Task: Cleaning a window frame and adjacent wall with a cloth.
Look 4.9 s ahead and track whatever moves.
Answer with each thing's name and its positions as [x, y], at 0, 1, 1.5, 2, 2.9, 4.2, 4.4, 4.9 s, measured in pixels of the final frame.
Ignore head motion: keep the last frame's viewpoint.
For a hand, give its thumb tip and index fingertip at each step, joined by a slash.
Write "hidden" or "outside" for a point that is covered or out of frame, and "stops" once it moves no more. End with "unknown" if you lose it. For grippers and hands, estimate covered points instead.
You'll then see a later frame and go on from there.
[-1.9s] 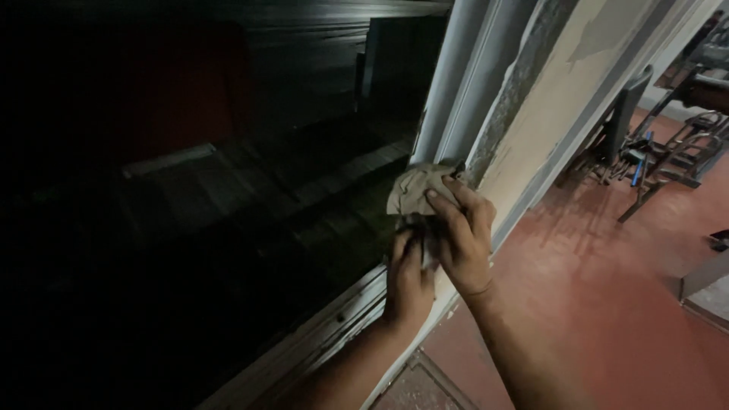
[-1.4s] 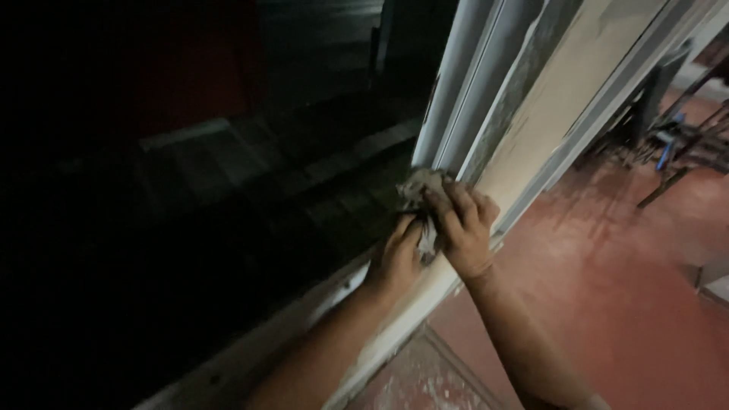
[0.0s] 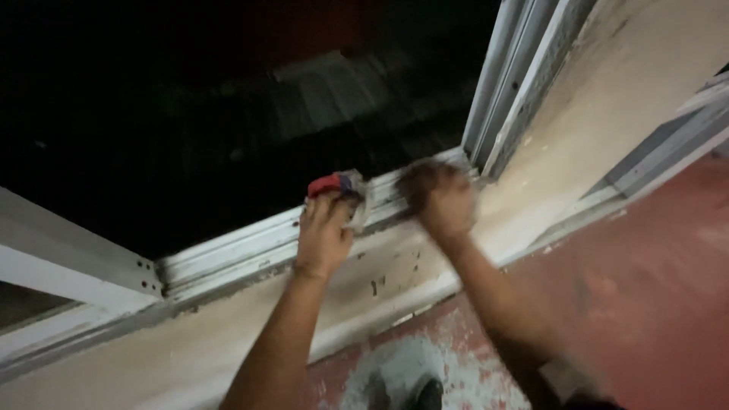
dirty gray-brown rag: [424, 184] [404, 185] [407, 184] [395, 191] [440, 176] [444, 172] [428, 180] [391, 202]
left hand: [345, 222]/[348, 204] [358, 230]/[344, 190] [357, 238]/[350, 197] [355, 231]/[347, 204] [357, 234]/[348, 206] stops
right hand: [415, 194]/[418, 177] [385, 196]/[390, 181] [397, 188]/[406, 180] [390, 196]/[386, 185] [429, 175]/[434, 159] [435, 174]/[447, 164] [423, 190]/[432, 182] [400, 209]/[395, 196]

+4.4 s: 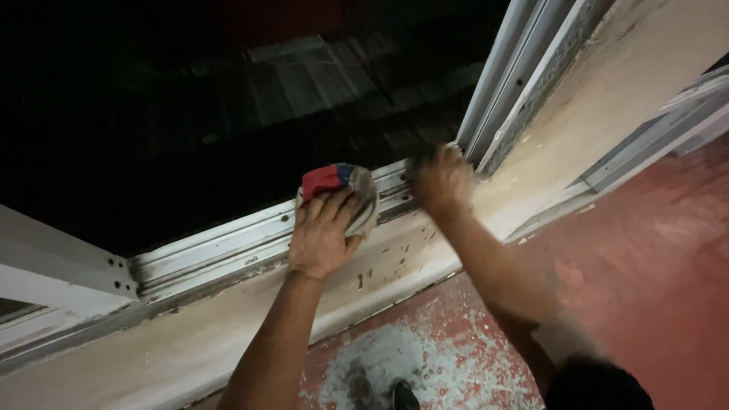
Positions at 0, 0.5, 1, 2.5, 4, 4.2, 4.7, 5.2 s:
dirty gray-brown rag: [428, 171] [392, 195] [408, 188] [407, 179] [396, 176] stops
whitish cloth with red and blue patches: [339, 191] [343, 189] [342, 189] [342, 190] [340, 194] [343, 192] [352, 191] [328, 205]
left hand: [359, 236]/[356, 195] [358, 233]/[358, 195] [360, 236]/[357, 195] [356, 232]/[360, 193] [373, 227]/[360, 200] [361, 230]/[352, 200] [378, 224]/[366, 197] [336, 229]/[324, 206]
right hand: [423, 182]/[431, 173] [401, 202]/[395, 189] [414, 207]/[403, 190] [404, 197]/[398, 184] [395, 180]/[395, 167] stops

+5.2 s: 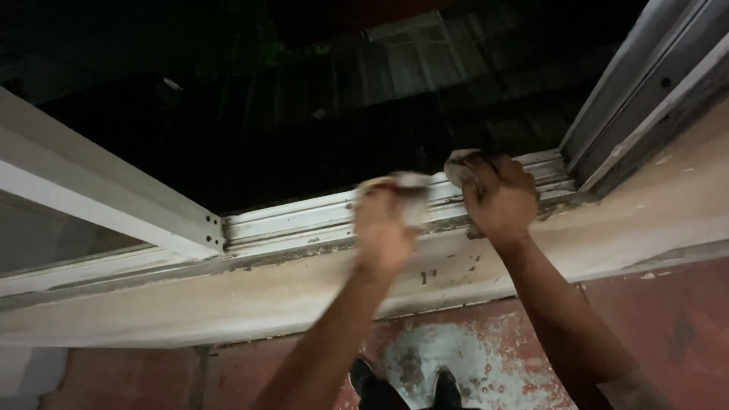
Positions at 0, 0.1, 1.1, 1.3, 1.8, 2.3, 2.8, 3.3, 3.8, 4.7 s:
dirty gray-brown rag: [469, 173] [469, 171] [473, 169] [470, 173] [464, 176] [393, 207] [351, 223] [363, 216] [362, 215] [357, 214]
whitish cloth with red and blue patches: [394, 195] [413, 192] [364, 207] [431, 198] [386, 208] [340, 231] [294, 247] [223, 238] [312, 222] [298, 222]
left hand: [398, 220]/[389, 195] [417, 221]/[411, 195] [373, 233]/[378, 204] [443, 218]/[442, 200] [393, 230]/[391, 208] [357, 258]/[355, 234] [312, 270]/[300, 246] [253, 262]/[229, 234] [335, 266]/[314, 232] [301, 241]/[302, 223]
right hand: [470, 177]/[468, 158] [471, 178]/[471, 162] [473, 177]/[473, 155] [471, 179]/[471, 160] [466, 182]/[467, 164] [388, 210]/[380, 197] [350, 232]/[340, 222] [360, 227]/[363, 209] [359, 225]/[352, 210] [356, 221]/[348, 206]

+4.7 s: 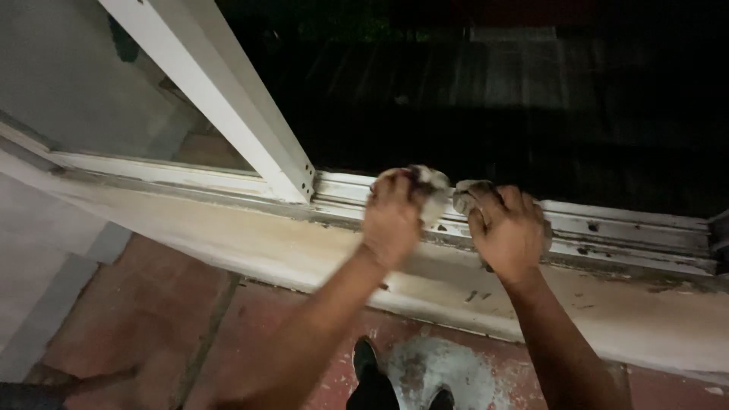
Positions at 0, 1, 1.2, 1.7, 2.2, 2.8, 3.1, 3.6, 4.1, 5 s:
whitish cloth with red and blue patches: [415, 189] [420, 200] [370, 200] [364, 194] [411, 198] [367, 196] [412, 205] [405, 201] [361, 194] [347, 202]
left hand: [410, 207]/[417, 191] [426, 223]/[434, 201] [386, 214]/[385, 193] [375, 212]/[372, 184] [414, 218]/[417, 192] [374, 217]/[376, 188] [416, 233]/[421, 212] [416, 219]/[408, 205] [371, 211]/[372, 190] [362, 216]/[365, 193]

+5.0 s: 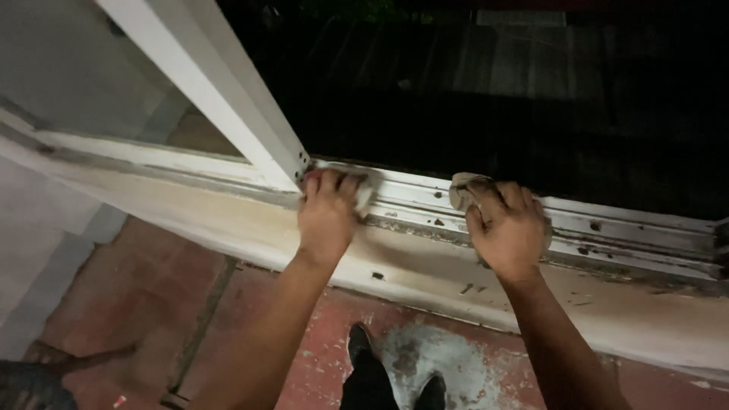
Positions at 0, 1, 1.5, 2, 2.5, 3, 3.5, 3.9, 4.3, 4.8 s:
dirty gray-brown rag: [476, 195] [473, 190] [473, 193] [475, 193] [475, 193] [477, 194] [476, 194] [463, 216] [463, 221] [469, 234]
whitish cloth with red and blue patches: [339, 188] [386, 212] [412, 228] [411, 227] [367, 218] [374, 218] [392, 219] [391, 194] stops
left hand: [354, 204]/[358, 180] [415, 244]/[412, 214] [431, 239]/[425, 223] [430, 245]/[431, 227] [383, 237]/[363, 218] [386, 238]/[386, 220] [403, 248]/[408, 222] [406, 220]/[408, 189] stops
right hand: [473, 204]/[475, 184] [473, 202]/[474, 181] [469, 205]/[472, 184] [473, 204]/[476, 186] [475, 202]/[480, 188] [478, 203]/[478, 184] [477, 205]/[475, 187] [456, 235]/[448, 217] [460, 243]/[440, 230] [466, 247]/[454, 224]

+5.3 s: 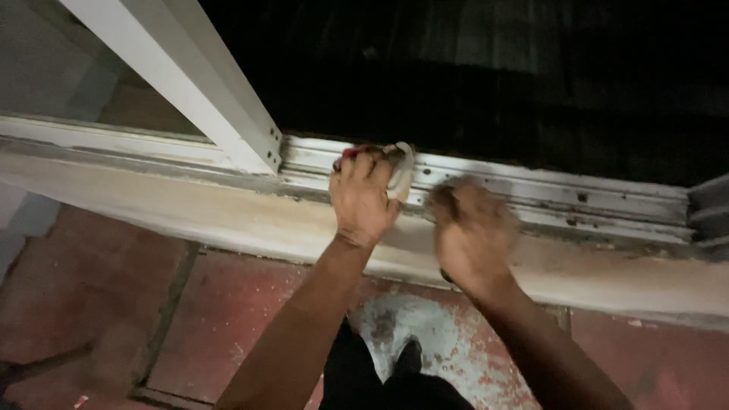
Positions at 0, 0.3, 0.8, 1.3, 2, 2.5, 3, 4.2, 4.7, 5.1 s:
dirty gray-brown rag: [456, 203] [470, 209] [510, 218] [538, 202] [585, 217] [597, 199] [585, 200] [575, 191] [577, 196] [592, 190]
whitish cloth with red and blue patches: [377, 165] [373, 166] [382, 169] [395, 165] [390, 166] [403, 172] [493, 191] [384, 181] [333, 163] [353, 164]
left hand: [394, 197]/[397, 157] [398, 188]/[393, 159] [419, 195]/[400, 159] [409, 188]/[411, 164] [415, 179]/[406, 157] [413, 210]/[420, 168] [503, 226]/[532, 206] [394, 221]/[408, 187] [352, 184]/[354, 167] [369, 198]/[380, 172]
right hand: [441, 210]/[439, 200] [456, 224]/[445, 210] [486, 231]/[484, 210] [516, 221]/[502, 206] [565, 212]/[564, 200] [591, 187]/[606, 178] [597, 191]/[600, 179] [584, 175]/[588, 173] [597, 181]/[602, 178] [609, 178]/[614, 171]

